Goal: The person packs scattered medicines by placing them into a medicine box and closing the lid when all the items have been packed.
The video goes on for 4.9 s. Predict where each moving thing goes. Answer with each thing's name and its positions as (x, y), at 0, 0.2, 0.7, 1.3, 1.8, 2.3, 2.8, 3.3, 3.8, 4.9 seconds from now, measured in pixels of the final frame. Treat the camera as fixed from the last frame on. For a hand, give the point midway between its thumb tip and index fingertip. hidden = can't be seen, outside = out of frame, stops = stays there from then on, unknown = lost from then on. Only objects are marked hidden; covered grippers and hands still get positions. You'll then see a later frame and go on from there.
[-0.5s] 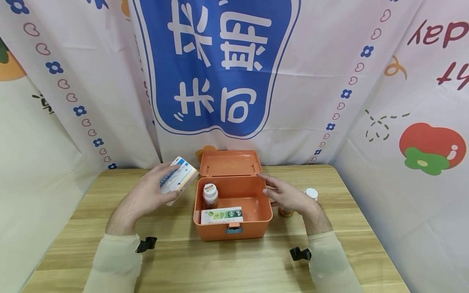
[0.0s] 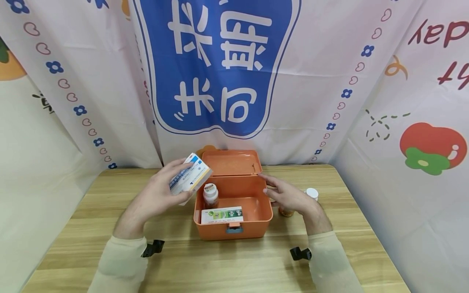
white and blue medicine carton: (191, 176) (195, 176) (209, 182) (219, 194) (222, 198) (223, 200) (225, 204) (226, 208) (225, 210) (221, 213)
left hand: (186, 177) (190, 178) (204, 185) (214, 197) (217, 201) (220, 202) (220, 207) (221, 212) (220, 216) (222, 201)

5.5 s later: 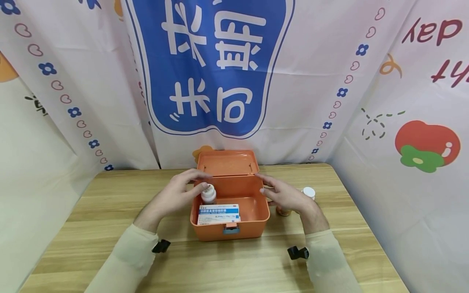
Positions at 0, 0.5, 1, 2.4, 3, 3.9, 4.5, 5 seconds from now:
left hand: (203, 182) (194, 178) (193, 182) stops

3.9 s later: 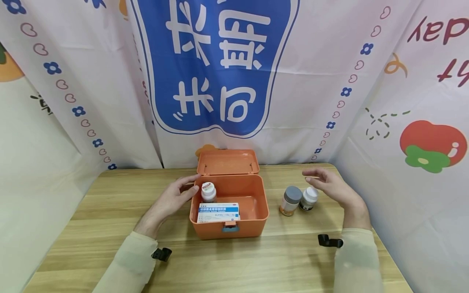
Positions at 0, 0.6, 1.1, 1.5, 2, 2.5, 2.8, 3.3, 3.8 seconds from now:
white pill bottle with dark label: (309, 199) (309, 199) (309, 199) (309, 196) (310, 185) (303, 175) (297, 171) (281, 171) (270, 177)
right hand: (298, 176) (300, 191) (302, 193) (304, 188) (304, 178) (300, 166) (294, 163) (278, 164) (266, 168)

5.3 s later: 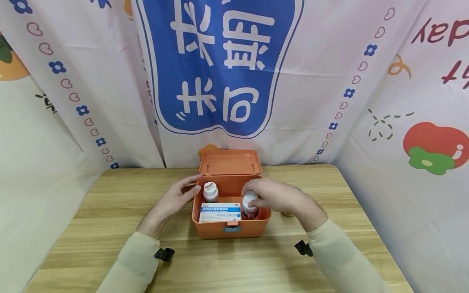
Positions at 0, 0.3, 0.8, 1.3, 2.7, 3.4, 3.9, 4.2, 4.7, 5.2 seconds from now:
white pill bottle with dark label: (251, 204) (249, 209) (248, 213) (249, 214) stops
gray-capped bottle with orange label: (288, 214) (288, 214) (288, 214) (288, 214) (288, 214) (288, 214) (288, 214) (288, 214) (290, 202) (289, 200)
right hand: (240, 203) (238, 210) (239, 216) (237, 215) (260, 179) (275, 178) (280, 183) (282, 187) (283, 192) (283, 198)

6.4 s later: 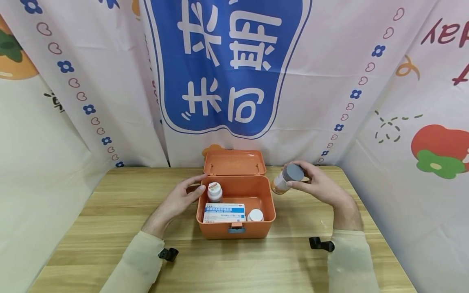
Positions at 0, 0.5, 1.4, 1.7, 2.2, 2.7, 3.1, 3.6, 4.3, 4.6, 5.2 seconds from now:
gray-capped bottle with orange label: (287, 179) (279, 174) (260, 181) (257, 186) (253, 192) (252, 196) stops
left hand: (200, 181) (200, 181) (201, 180) (201, 180) (201, 181) (200, 181) (200, 181) (200, 181) (200, 180) (198, 179) (199, 167)
right hand: (280, 176) (273, 171) (252, 179) (249, 185) (244, 192) (242, 197) (240, 194) (248, 172) (258, 171) (260, 170) (258, 166)

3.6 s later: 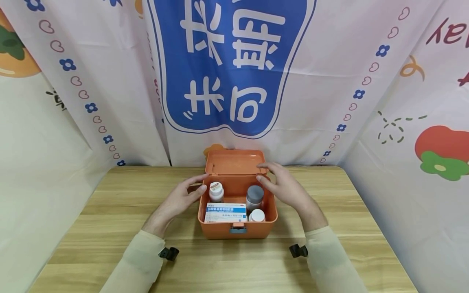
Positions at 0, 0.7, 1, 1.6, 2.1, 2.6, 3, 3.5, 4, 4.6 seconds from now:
left hand: (202, 180) (202, 180) (200, 178) (200, 167) (201, 165) (201, 162) (200, 159) (198, 157) (197, 156) (197, 152)
right hand: (250, 172) (260, 171) (261, 170) (259, 166) (259, 165) (261, 162) (262, 158) (264, 156) (265, 155) (267, 152)

